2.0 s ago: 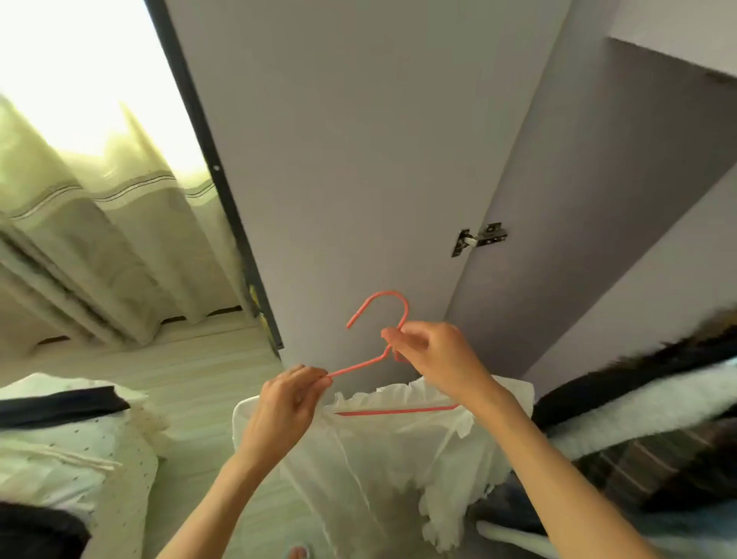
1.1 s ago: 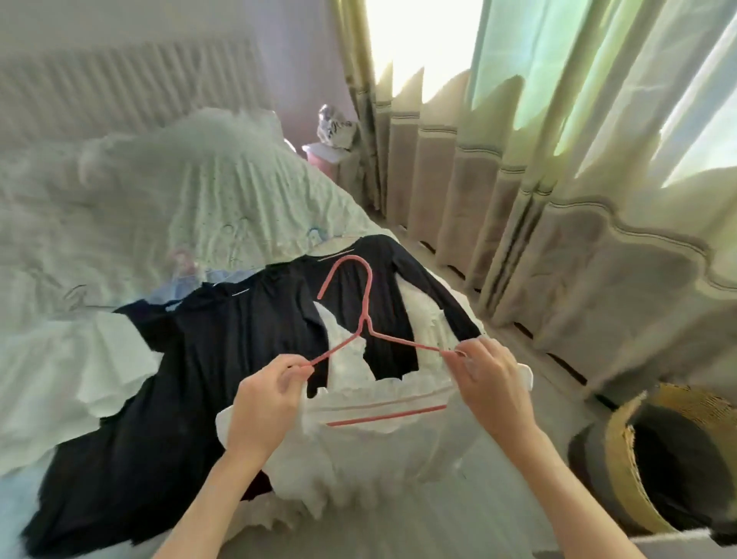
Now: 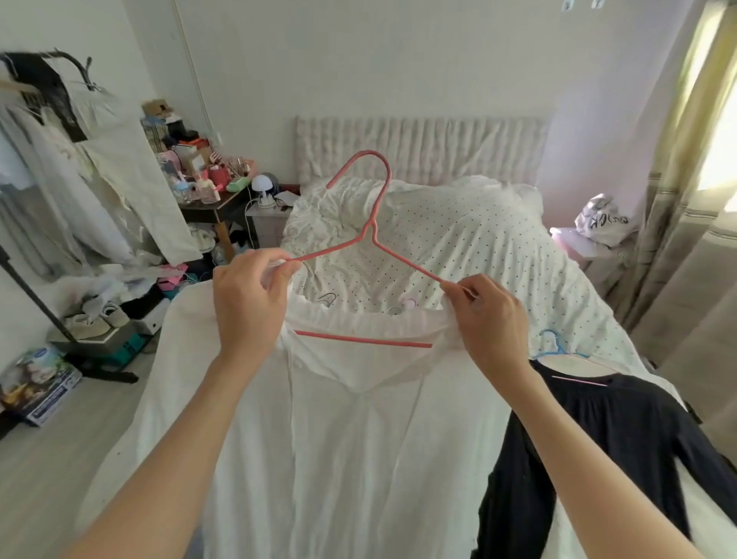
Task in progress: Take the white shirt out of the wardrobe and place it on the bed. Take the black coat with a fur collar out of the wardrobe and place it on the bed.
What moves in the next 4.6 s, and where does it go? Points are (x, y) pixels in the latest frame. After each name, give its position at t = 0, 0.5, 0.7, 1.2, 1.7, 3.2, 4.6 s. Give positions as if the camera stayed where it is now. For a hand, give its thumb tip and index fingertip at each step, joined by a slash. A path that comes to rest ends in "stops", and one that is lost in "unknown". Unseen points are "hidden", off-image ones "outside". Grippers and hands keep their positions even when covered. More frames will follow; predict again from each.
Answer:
white shirt on a coral hanger: (340, 449) (384, 397) (386, 413) (386, 462) (399, 462) stops
left hand: (295, 258)/(289, 259) (371, 248)/(368, 249) (378, 275)/(375, 277) (385, 320)/(384, 317) (389, 328)/(392, 321) unknown
right hand: (445, 282)/(454, 299) (453, 262)/(458, 273) (445, 287)/(449, 297) (441, 331)/(444, 337) (440, 344)/(449, 332) unknown

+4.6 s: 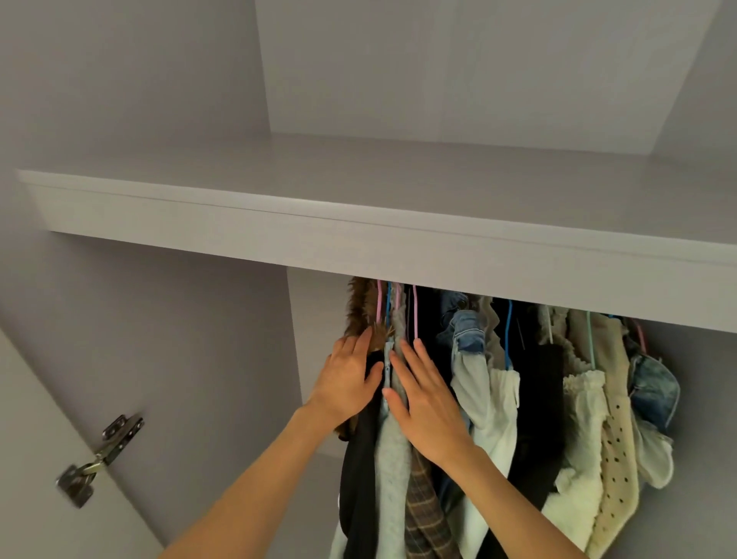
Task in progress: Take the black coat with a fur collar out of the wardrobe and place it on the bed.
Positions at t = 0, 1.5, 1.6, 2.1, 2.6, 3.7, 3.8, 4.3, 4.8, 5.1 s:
black coat with fur collar on a pink hanger: (360, 444) outside outside outside hidden hidden hidden hidden hidden hidden
left hand: (379, 360)/(367, 324) (185, 543)/(203, 523) outside outside unknown
right hand: (387, 378)/(393, 348) (204, 426)/(209, 438) (201, 468)/(206, 485) outside unknown

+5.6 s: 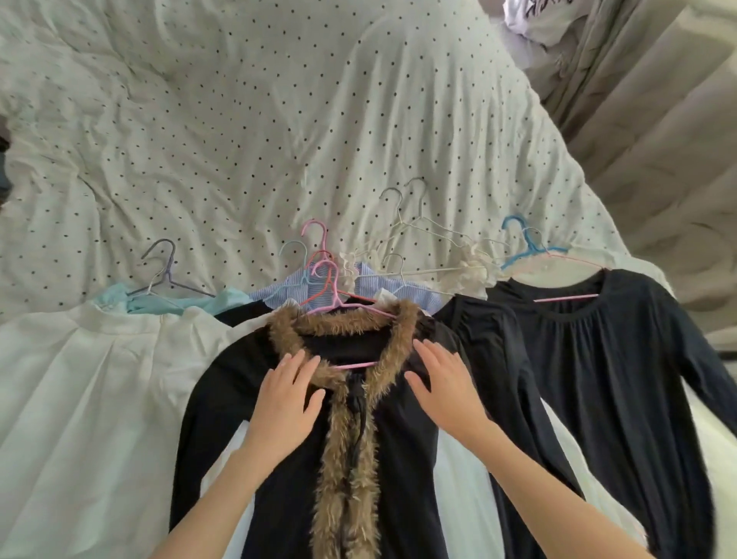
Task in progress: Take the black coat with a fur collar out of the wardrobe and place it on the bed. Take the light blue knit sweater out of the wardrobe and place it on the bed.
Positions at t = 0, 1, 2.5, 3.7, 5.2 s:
left hand: (320, 387)/(314, 352) outside unknown
right hand: (408, 365)/(415, 332) outside unknown

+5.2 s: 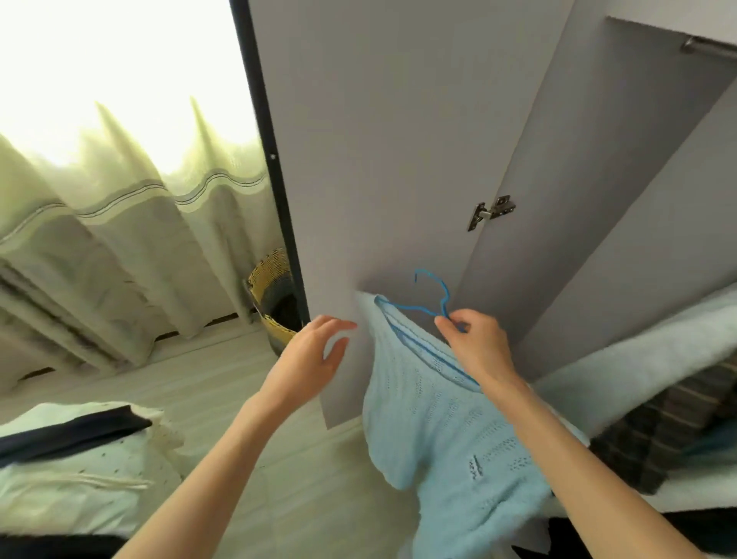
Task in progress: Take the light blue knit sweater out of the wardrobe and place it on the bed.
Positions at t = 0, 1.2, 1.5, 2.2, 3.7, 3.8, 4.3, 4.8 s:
light blue knit sweater on a blue hanger: (461, 444) outside outside hidden hidden hidden hidden hidden
left hand: (348, 334)/(358, 317) outside unknown
right hand: (438, 315)/(441, 324) (72, 455)/(91, 431) outside unknown

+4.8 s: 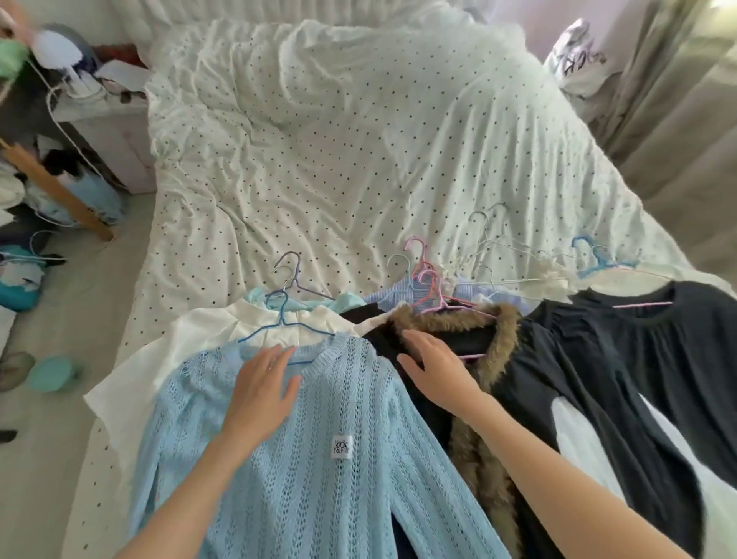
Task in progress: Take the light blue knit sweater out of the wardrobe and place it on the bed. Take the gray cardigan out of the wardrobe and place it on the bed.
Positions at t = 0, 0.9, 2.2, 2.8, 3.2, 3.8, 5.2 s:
left hand: (299, 374)/(288, 355) outside unknown
right hand: (397, 352)/(402, 324) outside unknown

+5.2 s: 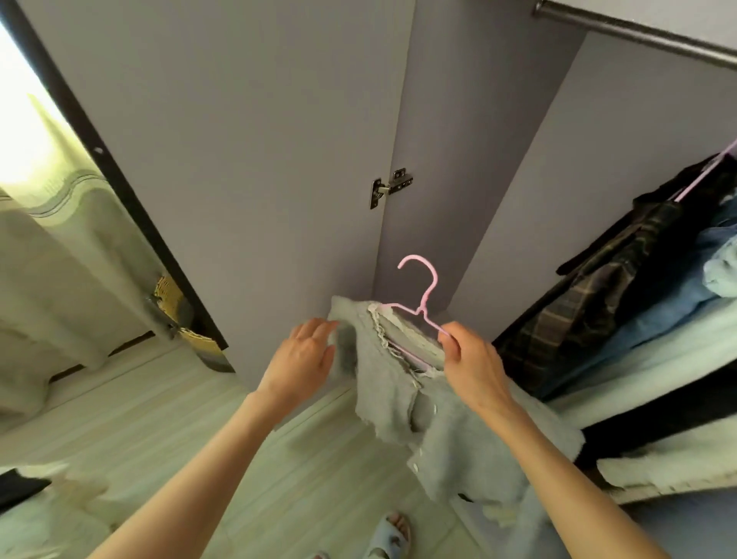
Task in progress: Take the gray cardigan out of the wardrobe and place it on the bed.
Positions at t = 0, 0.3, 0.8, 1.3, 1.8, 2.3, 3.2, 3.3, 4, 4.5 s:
gray cardigan on a pink hanger: (443, 421) (378, 435) (168, 517) outside hidden hidden outside outside outside outside
left hand: (332, 341)/(337, 316) (259, 390)/(256, 364) outside outside unknown
right hand: (446, 334)/(440, 344) (349, 356)/(343, 359) (161, 448)/(143, 449) outside unknown

